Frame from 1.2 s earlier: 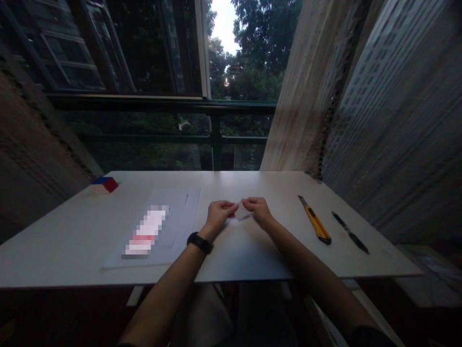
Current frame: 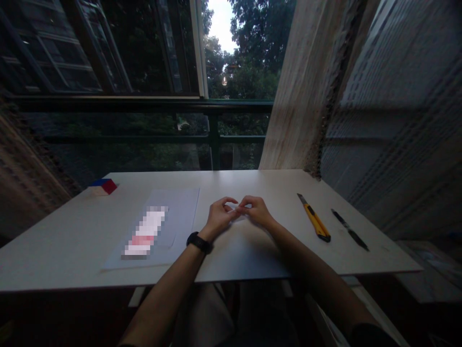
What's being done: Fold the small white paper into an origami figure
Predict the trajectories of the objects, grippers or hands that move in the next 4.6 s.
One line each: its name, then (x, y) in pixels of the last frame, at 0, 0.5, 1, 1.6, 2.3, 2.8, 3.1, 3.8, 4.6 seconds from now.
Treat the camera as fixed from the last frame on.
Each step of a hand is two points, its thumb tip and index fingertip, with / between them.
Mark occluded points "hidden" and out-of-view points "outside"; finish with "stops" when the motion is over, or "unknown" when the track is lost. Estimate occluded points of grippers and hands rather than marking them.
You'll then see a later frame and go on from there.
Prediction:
left hand: (242, 214)/(237, 205) (232, 198)/(230, 196) (233, 199)/(231, 198) (236, 202)/(233, 200) (236, 210)/(234, 201) (238, 206)/(236, 198) stops
right hand: (237, 209)/(240, 210) (240, 206)/(235, 203) (240, 210)/(235, 204) (238, 211)/(235, 206) (240, 209)/(235, 209) (237, 204)/(237, 205) (238, 205)/(238, 203) (237, 209)/(239, 207) (238, 205)/(239, 207)

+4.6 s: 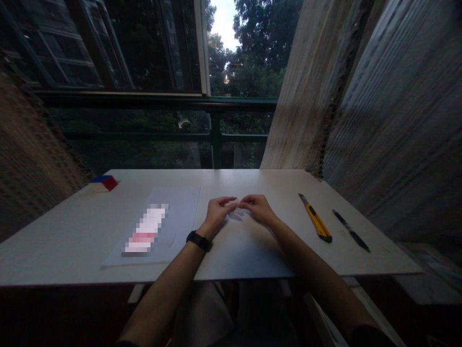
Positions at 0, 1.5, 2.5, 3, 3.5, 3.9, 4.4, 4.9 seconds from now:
small folded white paper: (237, 210) (237, 206) (239, 210) (239, 212) (240, 213) (241, 215) stops
left hand: (240, 205)/(238, 200) (242, 206)/(239, 197) (240, 207)/(238, 201) (238, 201)/(238, 208) (237, 202)/(236, 210) (238, 204)/(239, 210) (239, 205)/(239, 211) (242, 208)/(242, 212)
right hand: (239, 204)/(240, 206) (238, 202)/(240, 201) (241, 201)/(241, 203) (240, 202)/(241, 205) (237, 207)/(240, 206) (238, 213)/(240, 205) (239, 213)/(240, 201) (242, 215)/(241, 204)

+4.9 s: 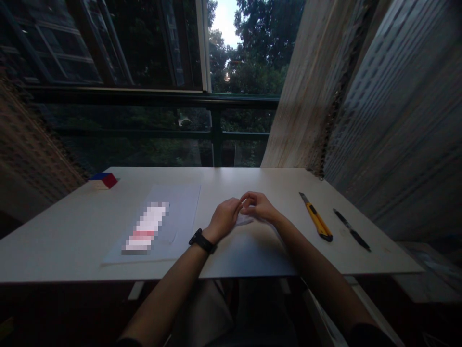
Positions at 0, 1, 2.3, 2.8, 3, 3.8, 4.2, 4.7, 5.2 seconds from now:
small folded white paper: (243, 216) (245, 221) (244, 216) (243, 216) (244, 217) (236, 201) (236, 207) stops
left hand: (242, 207)/(242, 210) (243, 209)/(242, 216) (242, 207)/(242, 212) (240, 206)/(241, 211) (242, 207)/(242, 213) (234, 196)/(233, 200) (236, 198)/(234, 204) (237, 200)/(235, 205) (238, 201)/(235, 208)
right hand: (242, 213)/(241, 202) (243, 217)/(238, 203) (240, 215)/(237, 201) (241, 214)/(236, 200) (242, 214)/(239, 203) (239, 205)/(237, 190) (237, 212)/(234, 203) (238, 212)/(234, 205) (234, 217)/(234, 213)

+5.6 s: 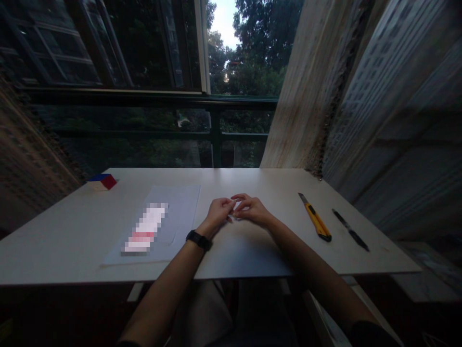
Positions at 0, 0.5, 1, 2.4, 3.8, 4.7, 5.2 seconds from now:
right hand: (235, 218)/(236, 214) (236, 211)/(237, 208) (236, 208)/(239, 205) (236, 204)/(236, 195) (236, 204)/(234, 198) (237, 211)/(235, 197) (237, 215)/(234, 199)

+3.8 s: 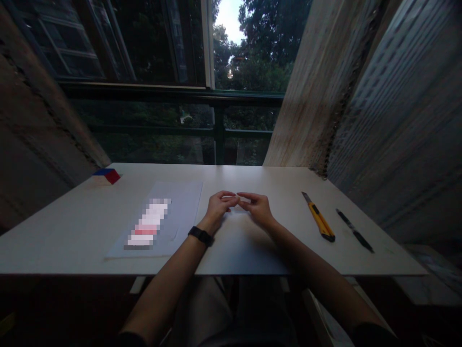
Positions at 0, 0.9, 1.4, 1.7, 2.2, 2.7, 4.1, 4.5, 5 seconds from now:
left hand: (241, 200)/(235, 197) (239, 198)/(239, 201) (241, 202)/(240, 207) (241, 202)/(239, 208) (242, 202)/(240, 208) (242, 204)/(239, 210) (237, 200)/(237, 206) stops
right hand: (238, 202)/(237, 196) (239, 209)/(237, 195) (239, 213)/(236, 196) (237, 212)/(235, 198) (238, 213)/(236, 198) (239, 216)/(236, 200) (246, 199)/(240, 198) (240, 204)/(240, 198) (240, 205)/(240, 196)

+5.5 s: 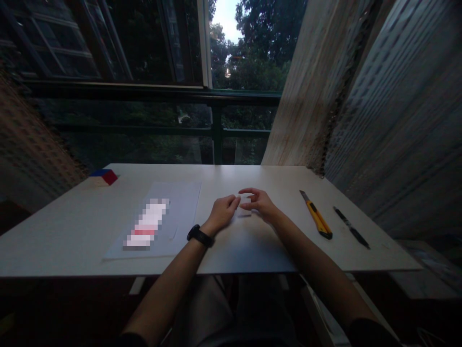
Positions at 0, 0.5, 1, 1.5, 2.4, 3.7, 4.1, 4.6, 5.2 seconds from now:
small folded white paper: (244, 206) (244, 211) (241, 213) (241, 204) (236, 200) stops
left hand: (240, 199)/(236, 210) (244, 204)/(243, 212) (246, 206)/(238, 218) (239, 196)/(235, 209) (236, 191)/(235, 198) (237, 196)/(232, 191) (236, 195)/(231, 195) (238, 198)/(232, 193) (239, 199)/(233, 195)
right hand: (242, 207)/(239, 193) (243, 212)/(237, 198) (240, 217)/(233, 202) (242, 199)/(241, 189) (242, 201)/(241, 194) (240, 206)/(237, 198) (239, 205)/(237, 201) stops

